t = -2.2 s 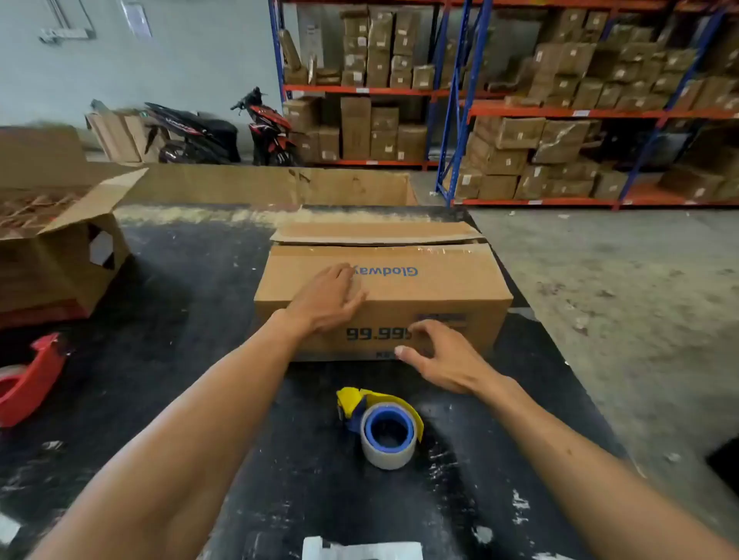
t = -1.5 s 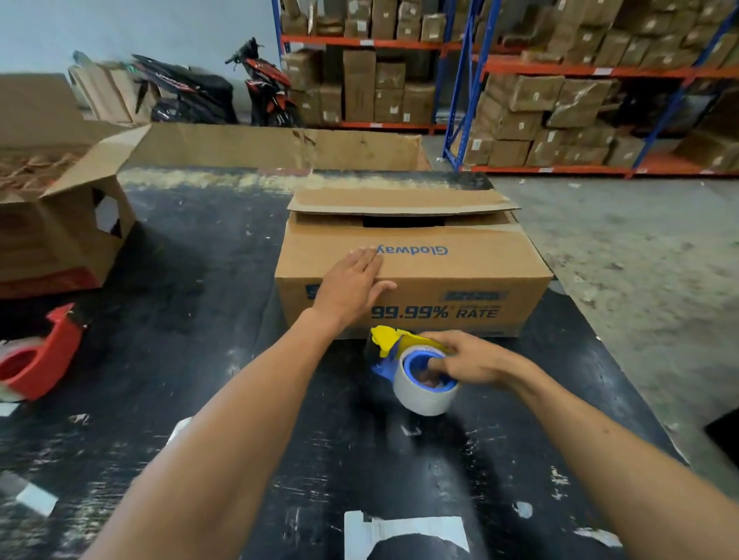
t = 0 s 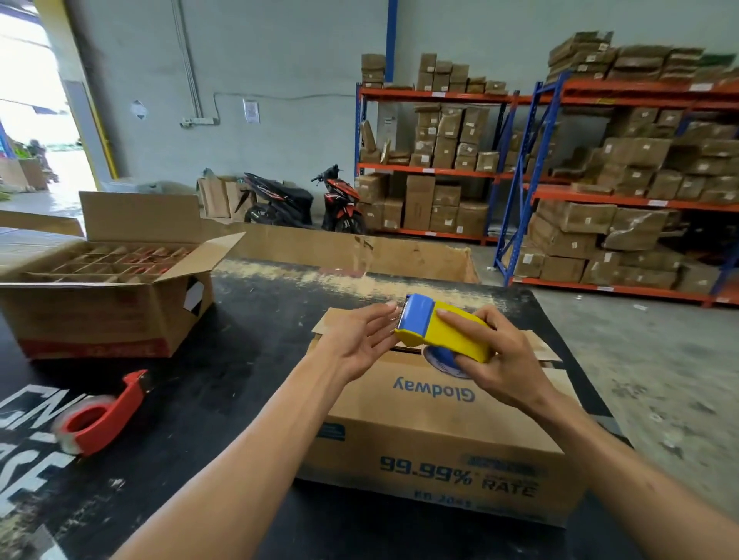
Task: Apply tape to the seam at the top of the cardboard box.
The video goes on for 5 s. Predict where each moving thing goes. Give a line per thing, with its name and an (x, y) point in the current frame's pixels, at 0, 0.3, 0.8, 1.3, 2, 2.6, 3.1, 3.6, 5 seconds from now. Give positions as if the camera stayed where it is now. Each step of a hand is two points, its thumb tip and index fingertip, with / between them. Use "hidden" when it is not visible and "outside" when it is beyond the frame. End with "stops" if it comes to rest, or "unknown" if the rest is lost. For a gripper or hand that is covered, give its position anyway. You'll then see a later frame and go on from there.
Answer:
yellow and blue tape dispenser: (445, 335) (411, 324) (400, 321) (387, 336) (386, 338) (406, 342) (435, 348) (434, 349) (516, 358)
left hand: (397, 309)/(399, 309) (366, 312)/(370, 301) (307, 315)/(307, 305) (301, 349)/(300, 339) (326, 339)/(320, 329) (333, 344)/(327, 333) (357, 348)/(352, 321) (395, 368)/(391, 340) (447, 381)/(442, 351)
right hand: (452, 350)/(444, 304) (421, 333)/(404, 295) (396, 323)/(387, 297) (381, 335)/(368, 315) (375, 333)/(364, 318) (396, 332)/(385, 322) (423, 338)/(411, 328) (419, 344)/(407, 329) (498, 353)/(481, 338)

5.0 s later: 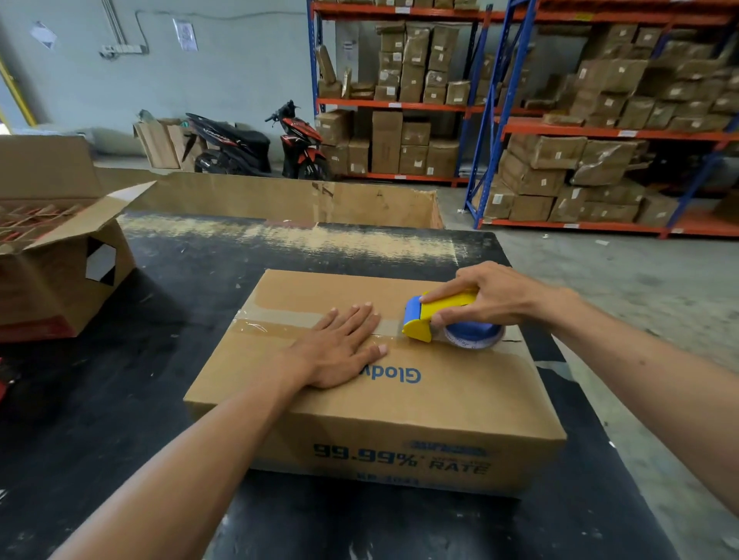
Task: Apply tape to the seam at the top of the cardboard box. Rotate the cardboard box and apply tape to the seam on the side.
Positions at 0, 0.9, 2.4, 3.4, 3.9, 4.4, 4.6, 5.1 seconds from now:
brown Glodway cardboard box: (381, 381) (381, 381) (322, 382) (326, 379) (324, 367) (354, 365) (353, 362) (365, 357)
yellow and blue tape dispenser: (453, 320) (518, 325) (537, 365) (547, 397) (577, 378) (548, 357) (519, 351) (480, 379)
left hand: (382, 348)/(379, 311) (471, 363)/(440, 313) (522, 412)/(459, 333) (501, 394)/(472, 344) (488, 371)/(459, 325) (399, 409)/(418, 356) (393, 409)/(402, 356) (387, 404)/(409, 360)
right hand: (433, 314)/(418, 296) (497, 320)/(480, 302) (524, 360)/(509, 331) (524, 412)/(503, 379) (559, 387)/(549, 356) (532, 344)/(529, 311) (513, 341)/(504, 305) (484, 353)/(466, 326)

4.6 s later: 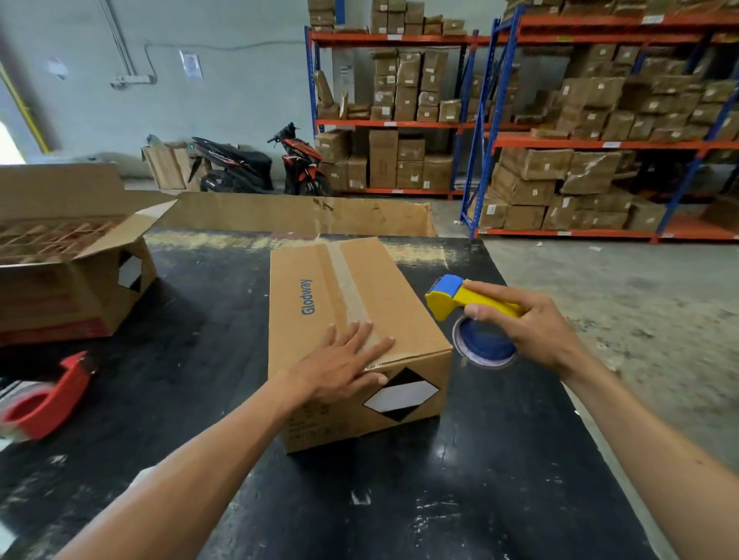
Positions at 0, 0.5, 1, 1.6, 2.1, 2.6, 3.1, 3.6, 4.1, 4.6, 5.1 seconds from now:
yellow and blue tape dispenser: (476, 316) (447, 339) (436, 356) (384, 368) (352, 355) (358, 341) (332, 356) (325, 352) (325, 352) (324, 352) (379, 355)
left hand: (385, 374)/(392, 334) (381, 371)/(398, 337) (383, 366)/(396, 334) (297, 302)/(339, 328) (306, 343)/(308, 324) (288, 349)/(275, 329) (266, 363)/(250, 340) (265, 360)/(227, 340) (278, 372)/(280, 338) (287, 371)/(295, 336) (286, 371)/(297, 339)
right hand: (470, 308)/(465, 284) (449, 319)/(436, 300) (429, 341)/(424, 313) (379, 396)/(371, 338) (347, 385)/(340, 327) (353, 367)/(337, 329) (322, 380)/(307, 344) (313, 375)/(301, 343) (313, 374)/(302, 342) (314, 376)/(302, 343) (372, 380)/(358, 347)

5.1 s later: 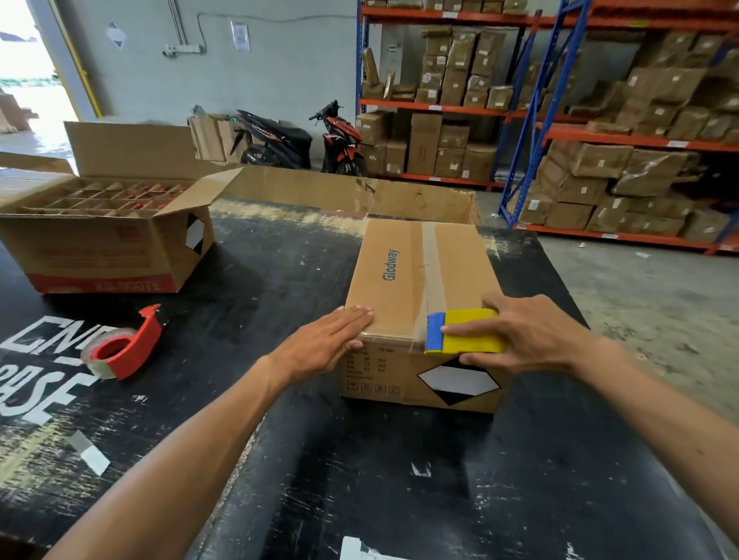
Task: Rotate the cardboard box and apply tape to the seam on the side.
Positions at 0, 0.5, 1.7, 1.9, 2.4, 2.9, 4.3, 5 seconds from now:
brown Glodway cardboard box: (425, 316) (425, 316) (425, 316) (425, 316) (425, 316) (425, 316) (416, 304) (415, 310)
yellow and blue tape dispenser: (465, 333) (462, 330) (505, 333) (508, 334) (546, 344) (543, 346) (572, 343) (550, 289)
left hand: (359, 340)/(369, 311) (406, 344)/(410, 314) (446, 345)/(452, 311) (444, 345)/(451, 311) (457, 350)/(455, 311) (483, 351)/(480, 314) (496, 344)/(486, 323) (456, 331)/(429, 284)
right hand: (461, 355)/(439, 323) (456, 352)/(436, 322) (501, 357)/(474, 322) (505, 354)/(477, 324) (550, 369)/(523, 338) (546, 372)/(520, 338) (577, 384)/(564, 354) (529, 307)/(527, 277)

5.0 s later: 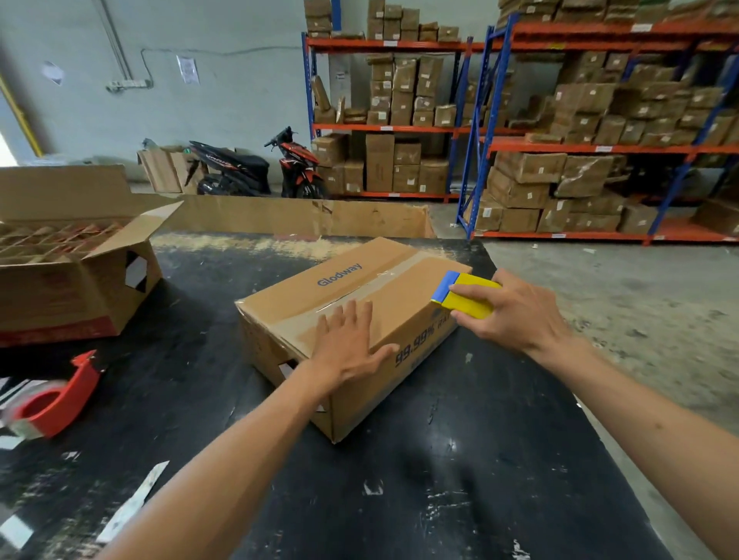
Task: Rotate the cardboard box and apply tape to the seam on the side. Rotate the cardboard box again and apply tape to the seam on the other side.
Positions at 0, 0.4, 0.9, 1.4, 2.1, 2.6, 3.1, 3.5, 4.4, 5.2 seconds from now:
brown Glodway cardboard box: (352, 329) (358, 330) (362, 341) (332, 334) (399, 336) (393, 334) (392, 335) (385, 333) stops
yellow and blue tape dispenser: (471, 297) (448, 304) (450, 297) (487, 295) (483, 313) (461, 326) (457, 345) (431, 326) (395, 339) (385, 351)
left hand: (394, 345)/(368, 302) (354, 356)/(353, 318) (406, 365)/(386, 308) (337, 356)/(352, 320) (391, 374)/(403, 326) (418, 373)/(413, 326) (414, 377)/(407, 324) (333, 280)/(382, 320) (305, 332)/(307, 314) (314, 355)/(298, 327)
right hand: (454, 316)/(451, 287) (434, 299)/(438, 276) (442, 272)/(443, 259) (487, 269)/(487, 256) (484, 289)/(484, 277) (460, 300)/(459, 285) (448, 322)/(442, 304) (428, 357)/(419, 311) (394, 365)/(376, 323) (380, 375)/(367, 348)

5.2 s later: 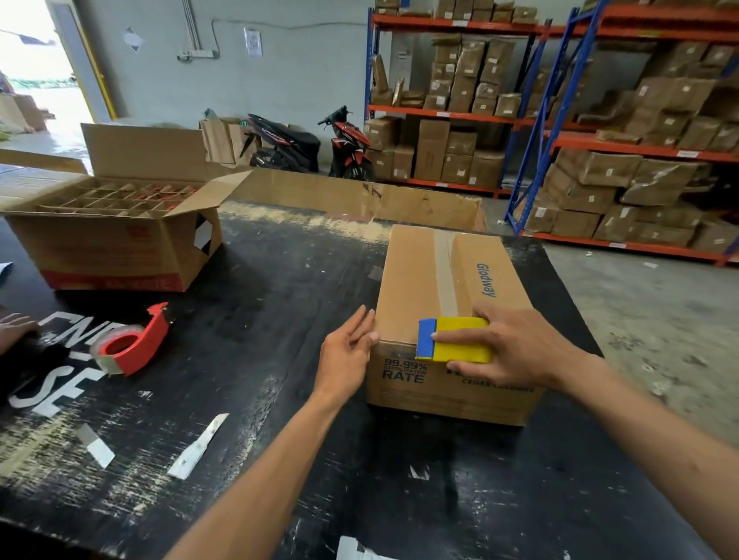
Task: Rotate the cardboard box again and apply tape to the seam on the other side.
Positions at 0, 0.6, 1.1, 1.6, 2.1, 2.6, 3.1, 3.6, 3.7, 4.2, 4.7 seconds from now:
yellow and blue tape dispenser: (455, 341) (453, 338) (453, 336) (492, 347) (494, 345) (530, 350) (529, 348) (564, 353) (562, 354) (557, 352) (560, 358)
left hand: (376, 335)/(361, 306) (396, 337)/(401, 314) (400, 351)/(399, 326) (403, 351)/(401, 326) (439, 356)/(441, 316) (439, 355)/(441, 316) (467, 354)/(471, 318) (451, 354)/(458, 318) (452, 353)/(460, 316) (482, 353)/(499, 321) (459, 350)/(481, 329)
right hand: (450, 363)/(433, 335) (444, 358)/(427, 327) (444, 353)/(426, 326) (488, 370)/(464, 340) (494, 367)/(464, 337) (528, 369)/(505, 346) (527, 367)/(499, 340) (565, 375)/(538, 343) (563, 379)/(536, 347) stops

